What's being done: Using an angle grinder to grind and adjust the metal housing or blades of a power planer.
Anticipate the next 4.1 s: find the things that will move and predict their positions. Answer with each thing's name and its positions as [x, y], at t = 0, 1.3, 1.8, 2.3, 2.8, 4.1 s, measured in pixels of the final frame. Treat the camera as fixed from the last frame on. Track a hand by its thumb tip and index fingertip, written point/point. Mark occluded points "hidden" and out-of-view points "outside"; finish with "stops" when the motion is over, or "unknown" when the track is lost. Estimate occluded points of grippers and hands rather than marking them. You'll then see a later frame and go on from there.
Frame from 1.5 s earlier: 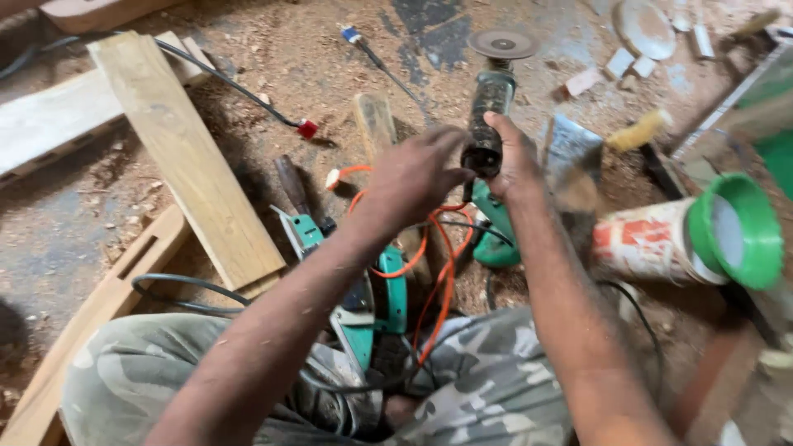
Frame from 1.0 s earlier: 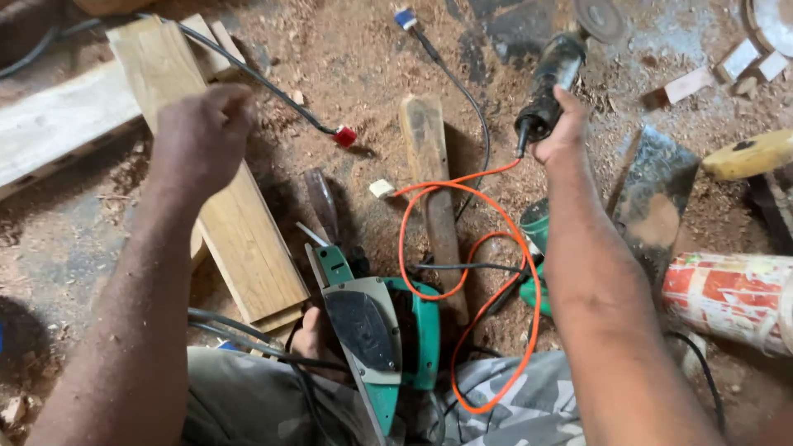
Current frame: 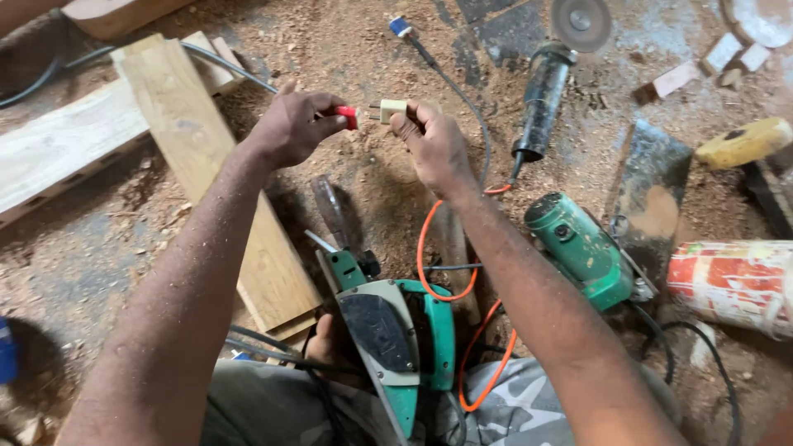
angle grinder with sanding disc: [545, 89] [545, 89] [581, 118] [640, 406] outside outside
green and grey power planer: [387, 337] [387, 337] [387, 337] [387, 337] [387, 337] [417, 357]
cream plug on orange cord: [393, 111] [376, 123] stops
left hand: [346, 123]/[345, 118] [330, 204]/[317, 166] [425, 331]/[428, 304] outside outside [435, 412]/[436, 398]
right hand: [393, 122]/[394, 115] [528, 124]/[572, 112] [574, 213]/[584, 187] outside outside outside

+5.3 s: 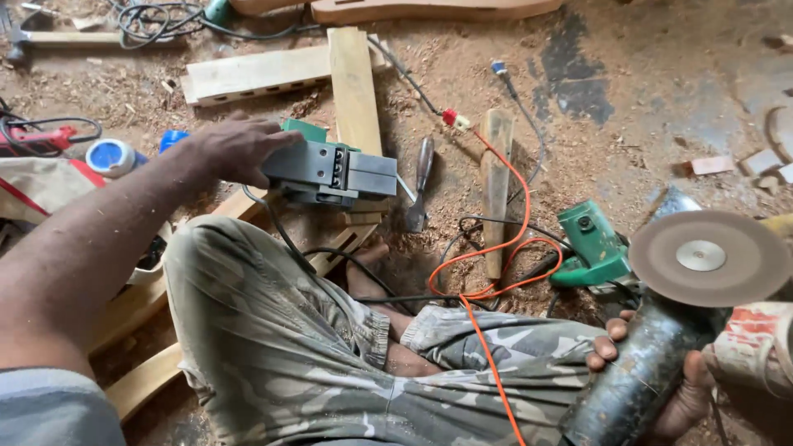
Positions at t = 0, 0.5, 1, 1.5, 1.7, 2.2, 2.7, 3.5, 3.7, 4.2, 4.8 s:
angle grinder with sanding disc: [647, 353] [567, 258] [509, 251] [447, 205] [434, 197] [397, 183] [403, 188] [404, 174] [414, 165] [396, 193] [414, 159]
green and grey power planer: [316, 167] [290, 144] [296, 148] [292, 145] [294, 148] [300, 146] stops
left hand: [270, 191]/[300, 136] [253, 164]/[236, 157] [273, 166]/[252, 132] [277, 176]/[265, 161] [279, 177]/[261, 166] [288, 176]/[267, 168] stops
right hand: [699, 360]/[630, 325] [603, 247]/[555, 237] [526, 235]/[488, 242] [428, 216]/[452, 190] [415, 222]/[445, 181] [391, 215]/[402, 159] [396, 219]/[407, 162] [392, 205]/[411, 156] [403, 192]/[423, 148] [391, 222]/[396, 159] [399, 185]/[422, 143]

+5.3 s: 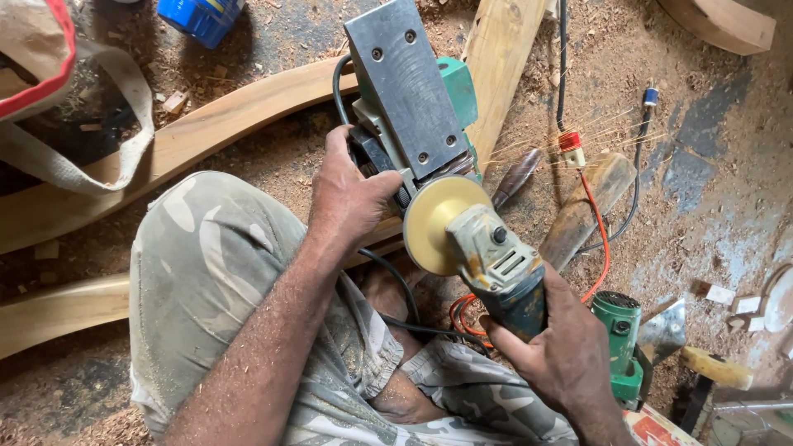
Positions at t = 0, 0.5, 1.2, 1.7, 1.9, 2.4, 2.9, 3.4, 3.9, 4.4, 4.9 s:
angle grinder with sanding disc: [511, 294] [553, 261] [545, 262] [516, 293] [518, 289] [543, 266] [532, 275] [523, 287] [558, 256] [515, 292] [548, 264]
right hand: [489, 325]/[537, 253] [520, 291]/[573, 249] [519, 296]/[570, 256] [489, 326]/[539, 257] [491, 322]/[542, 257] [516, 298]/[565, 254] [506, 310]/[557, 247] [494, 320]/[547, 259] [524, 287]/[576, 252] [491, 323]/[542, 255] [516, 295]/[568, 252]

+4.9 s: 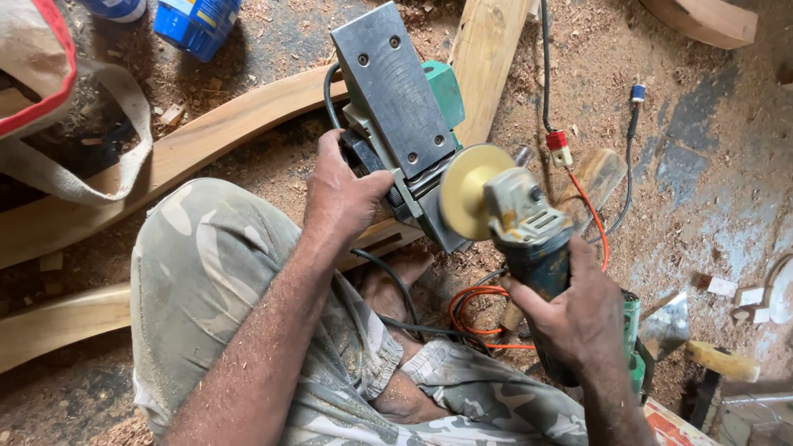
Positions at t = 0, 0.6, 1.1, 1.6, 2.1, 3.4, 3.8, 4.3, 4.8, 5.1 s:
angle grinder with sanding disc: [537, 253] [540, 248] [505, 281] [534, 253] [525, 262] [520, 268] [532, 260] [529, 260] [525, 264] [504, 282]
right hand: [507, 285]/[556, 240] [512, 280]/[561, 239] [483, 314]/[531, 242] [507, 286]/[555, 243] [498, 294]/[550, 239] [493, 301]/[546, 242] [504, 291]/[552, 238] [502, 291]/[550, 239] [499, 297]/[545, 237] [486, 314]/[534, 239]

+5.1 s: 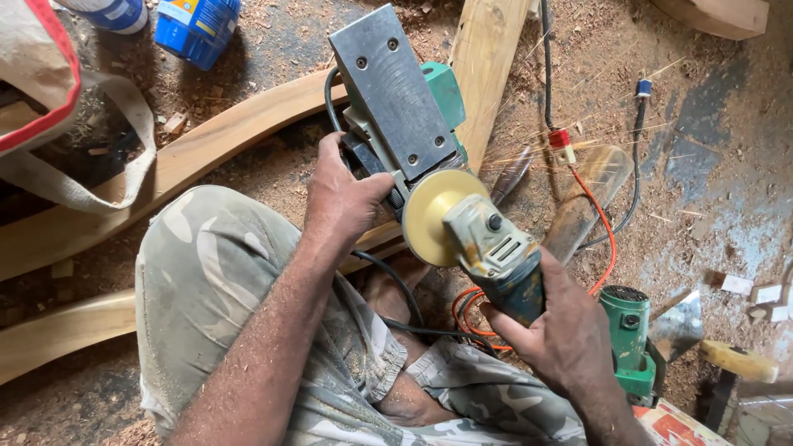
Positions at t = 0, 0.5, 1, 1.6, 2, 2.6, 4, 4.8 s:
angle grinder with sanding disc: [509, 280] [512, 275] [561, 250] [513, 279] [550, 246] [518, 270] [574, 269] [583, 304]
right hand: [490, 312]/[539, 236] [494, 309]/[542, 239] [528, 279]/[580, 235] [493, 314]/[540, 244] [518, 274]/[572, 236] [494, 302]/[541, 241] [540, 292]/[594, 257] [547, 324]/[598, 289]

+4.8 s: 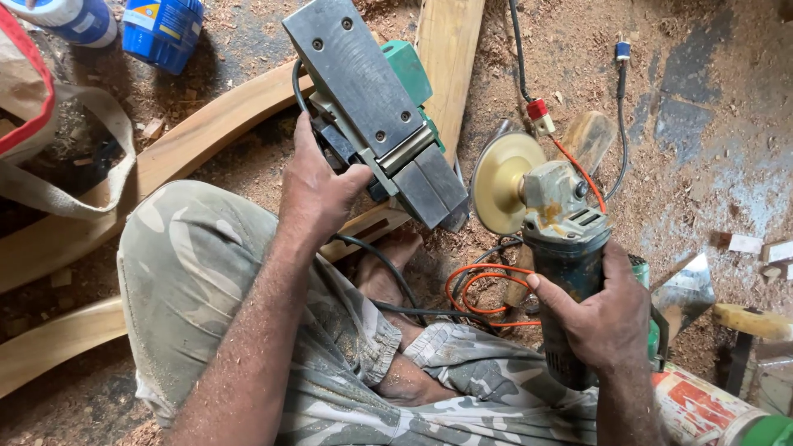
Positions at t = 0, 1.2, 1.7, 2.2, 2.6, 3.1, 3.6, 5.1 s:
angle grinder with sanding disc: [566, 254] [555, 263] [528, 255] [501, 245] [494, 247] [528, 207] [488, 244] [500, 229]
right hand: [533, 279]/[581, 238] [525, 290]/[575, 246] [499, 285]/[542, 230] [481, 281]/[517, 207] [474, 282]/[508, 204] [500, 243]/[545, 194] [474, 281]/[507, 203] [480, 264]/[518, 190]

